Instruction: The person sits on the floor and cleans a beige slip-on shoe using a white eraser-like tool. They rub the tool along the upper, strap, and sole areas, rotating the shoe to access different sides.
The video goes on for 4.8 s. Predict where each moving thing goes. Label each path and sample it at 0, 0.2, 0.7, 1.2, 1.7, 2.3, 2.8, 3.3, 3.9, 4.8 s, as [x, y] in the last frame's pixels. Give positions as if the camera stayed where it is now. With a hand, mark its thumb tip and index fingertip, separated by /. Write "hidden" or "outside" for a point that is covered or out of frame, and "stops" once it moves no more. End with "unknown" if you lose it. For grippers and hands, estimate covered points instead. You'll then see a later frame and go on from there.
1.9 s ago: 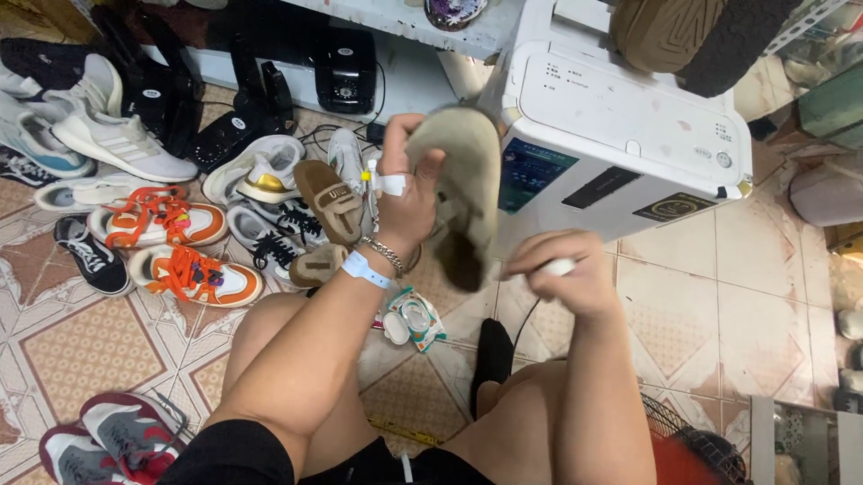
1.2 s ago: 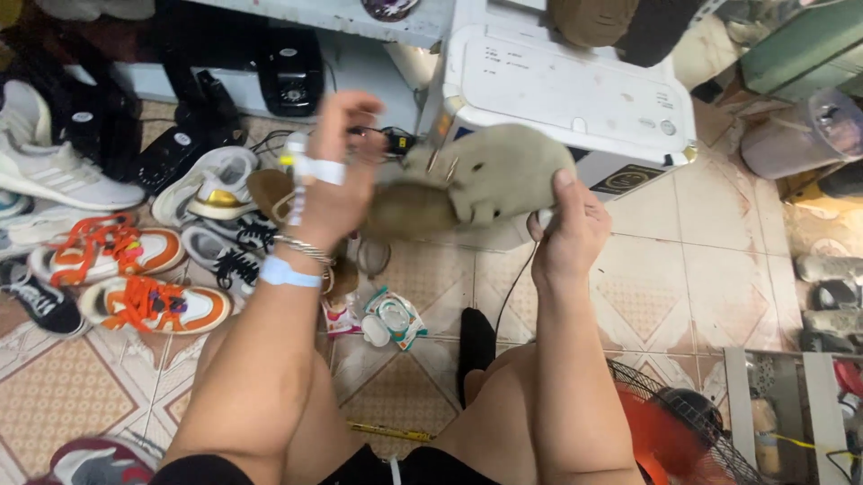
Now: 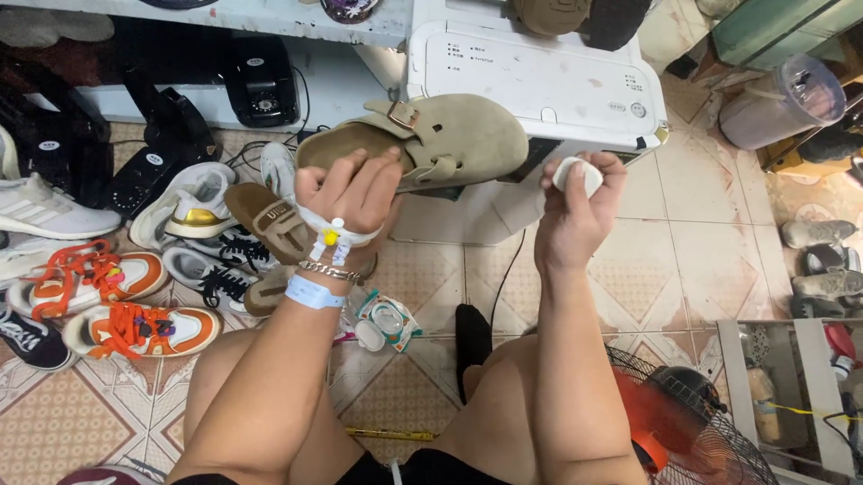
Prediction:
beige suede clog with buckle: [418, 143] [417, 144] [427, 170] [432, 177] [354, 158] [401, 200] [401, 203] [397, 210] [396, 217] [403, 226]
white oval eraser: [577, 175] [580, 159] [543, 184] [552, 206] [510, 185] [458, 195] [451, 206] [453, 199] [435, 211] [454, 200]
left hand: [397, 168]/[402, 168] [400, 164]/[406, 173] [410, 183]/[416, 185] [437, 207]/[423, 179] [385, 160]/[375, 139] [431, 219]/[420, 229] [427, 222]/[413, 239] [426, 221]/[415, 242] [417, 223]/[411, 237] [429, 228]/[418, 242]
right hand: [579, 167]/[598, 158] [566, 157]/[596, 143] [510, 170]/[546, 164] [502, 185]/[549, 198] [509, 181]/[520, 160] [442, 201]/[452, 190] [433, 207]/[451, 198] [437, 200]/[451, 193] [413, 214]/[430, 205] [439, 203]/[451, 194]

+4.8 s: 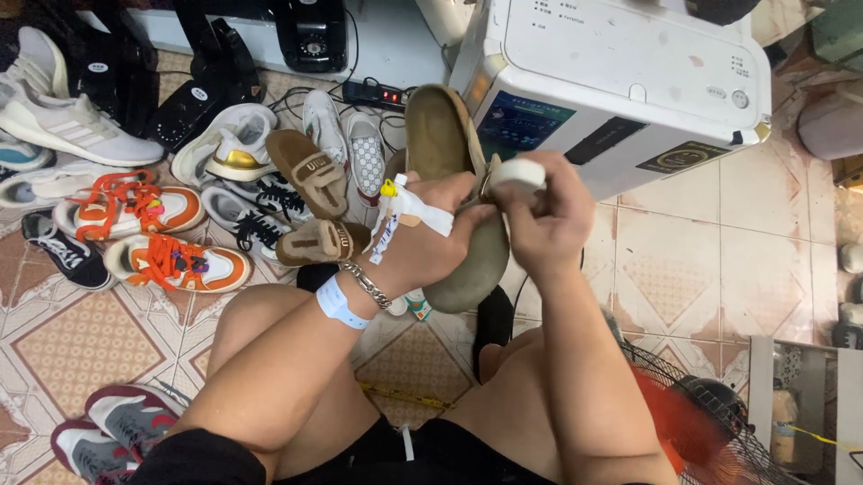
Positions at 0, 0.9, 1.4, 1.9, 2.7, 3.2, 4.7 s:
beige suede clog with buckle: [458, 197] [460, 233] [461, 229] [414, 169] [423, 187] [431, 191] [431, 196]
white oval eraser: [518, 175] [508, 185] [490, 199] [543, 169] [490, 200] [499, 191] [493, 212]
left hand: [486, 203]/[472, 216] [491, 223]/[489, 227] [480, 220]/[488, 224] [457, 161]/[422, 141] [444, 142]/[417, 151] [453, 151]/[425, 157] [448, 149]/[416, 162]
right hand: [500, 176]/[515, 169] [496, 190]/[507, 176] [474, 205]/[489, 189] [529, 174]/[539, 155] [471, 207]/[485, 189] [487, 199]/[501, 182] [475, 214]/[490, 200]

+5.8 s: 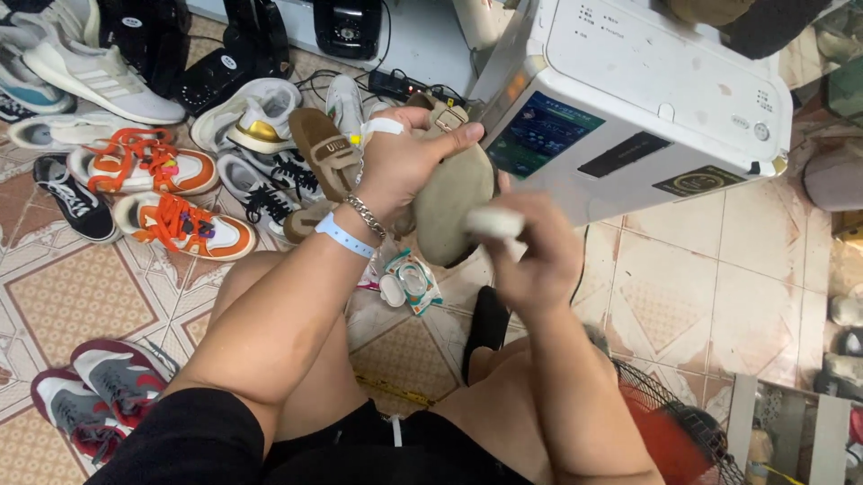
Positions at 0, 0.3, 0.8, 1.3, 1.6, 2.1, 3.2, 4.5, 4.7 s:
beige suede clog with buckle: [448, 178] [447, 179] [454, 182] [461, 174] [429, 146] [420, 139] [460, 176] [465, 193] [461, 193]
white oval eraser: [495, 222] [495, 227] [524, 196] [584, 196] [522, 276] [527, 239] [588, 181] [587, 181] [580, 193]
left hand: [483, 130]/[457, 140] [483, 128]/[456, 140] [477, 135]/[449, 144] [501, 137]/[470, 142] [455, 98]/[427, 108] [426, 71]/[366, 120] [491, 209]/[469, 152] [496, 204]/[444, 161] [498, 209]/[463, 167]
right hand: [478, 217]/[489, 211] [477, 221]/[489, 215] [505, 193]/[521, 186] [588, 203]/[577, 182] [526, 289]/[513, 253] [532, 246]/[524, 236] [588, 190]/[585, 171] [575, 186]/[574, 179] [563, 196]/[569, 185]

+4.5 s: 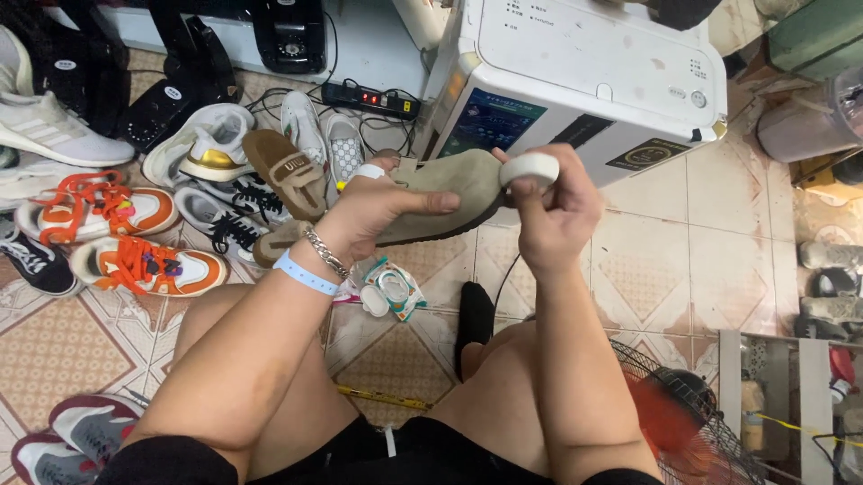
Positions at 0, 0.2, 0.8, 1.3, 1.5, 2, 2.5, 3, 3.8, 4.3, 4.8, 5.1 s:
beige suede clog with buckle: [421, 195] [416, 196] [418, 194] [418, 192] [421, 192] [417, 193] [423, 173] [388, 142] [383, 144] [386, 149] stops
white oval eraser: [529, 170] [524, 182] [520, 192] [523, 168] [528, 158] [523, 168] [572, 148] [517, 192] [523, 180] [526, 163] [523, 169] [538, 144]
left hand: [450, 203]/[397, 165] [452, 208]/[416, 170] [451, 208]/[404, 164] [456, 206]/[399, 163] [454, 207]/[410, 168] [459, 206]/[421, 172] [474, 182]/[422, 152] [438, 150]/[364, 117] [428, 163]/[372, 119] [460, 180]/[385, 118] stops
right hand: [517, 177]/[518, 170] [507, 188]/[513, 176] [495, 196]/[509, 184] [501, 175]/[514, 164] [515, 160]/[522, 156] [503, 170]/[515, 157] [571, 147]/[565, 142] [512, 194]/[506, 178] [515, 192]/[509, 173] [519, 163]/[523, 153] [514, 171]/[520, 162] [525, 143]/[531, 139]

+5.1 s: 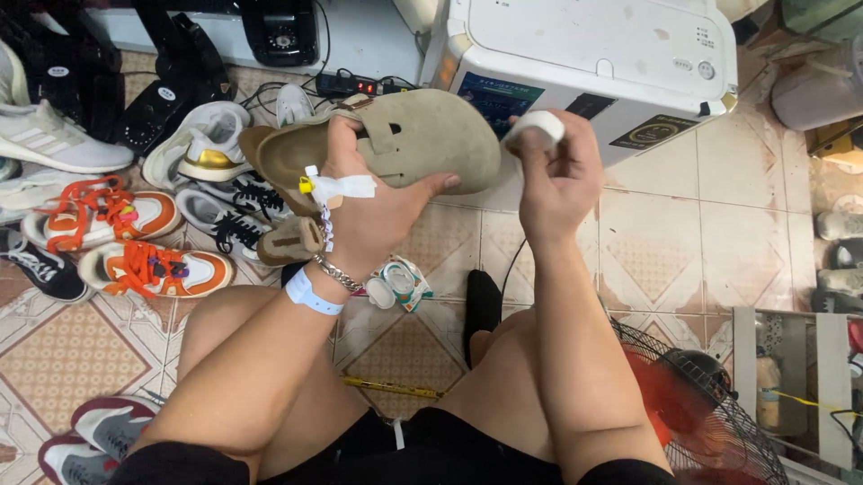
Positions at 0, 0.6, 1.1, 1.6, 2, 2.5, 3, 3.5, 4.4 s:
beige suede clog with buckle: [382, 145] [400, 158] [380, 139] [364, 136] [361, 141] [361, 136] [358, 137] [354, 132] [355, 126]
white oval eraser: [534, 129] [530, 116] [530, 147] [530, 180] [506, 175] [530, 163] hidden hidden hidden
left hand: [456, 172]/[376, 117] [467, 193]/[393, 132] [454, 174]/[377, 121] [452, 178]/[376, 145] [449, 181]/[369, 132] [441, 179]/[366, 111] [431, 171]/[365, 115] [445, 175]/[371, 131] [446, 165]/[357, 102]
right hand: [520, 130]/[527, 125] [523, 116]/[532, 111] [509, 159]/[507, 155] [494, 158]/[494, 163] [492, 164]/[491, 161] [517, 153]/[513, 149] [484, 150]/[485, 149] [487, 152]/[487, 157] [506, 144]/[502, 150]

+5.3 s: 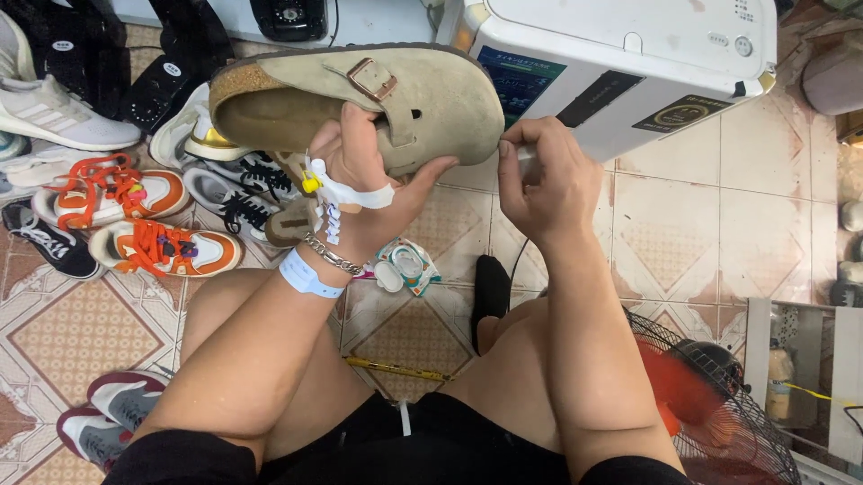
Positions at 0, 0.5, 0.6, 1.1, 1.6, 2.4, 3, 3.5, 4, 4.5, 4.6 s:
beige suede clog with buckle: [359, 105] [357, 112] [357, 112] [368, 106] [359, 105] [360, 111] [377, 111] [380, 123] [400, 129] [386, 130] [385, 131]
white oval eraser: [527, 159] [520, 163] [522, 162] [536, 159] [530, 162] [527, 167] [545, 165] [547, 168] [549, 171] hidden hidden
left hand: [459, 155]/[377, 113] [459, 161]/[369, 117] [460, 162]/[371, 110] [465, 159]/[378, 104] [458, 159]/[378, 116] [462, 162]/[370, 97] [457, 151]/[378, 79] [449, 159]/[374, 96] [451, 166]/[384, 99] [446, 167]/[385, 88] [446, 169]/[382, 90]
right hand: [511, 143]/[511, 146] [504, 153]/[508, 147] [507, 154]/[509, 146] [518, 145]/[518, 141] [513, 139]/[513, 145] [510, 154]/[514, 147] [525, 144]/[527, 144] [511, 148]/[508, 155] [522, 161]/[541, 138] [510, 158]/[506, 164] [513, 160]/[504, 165]

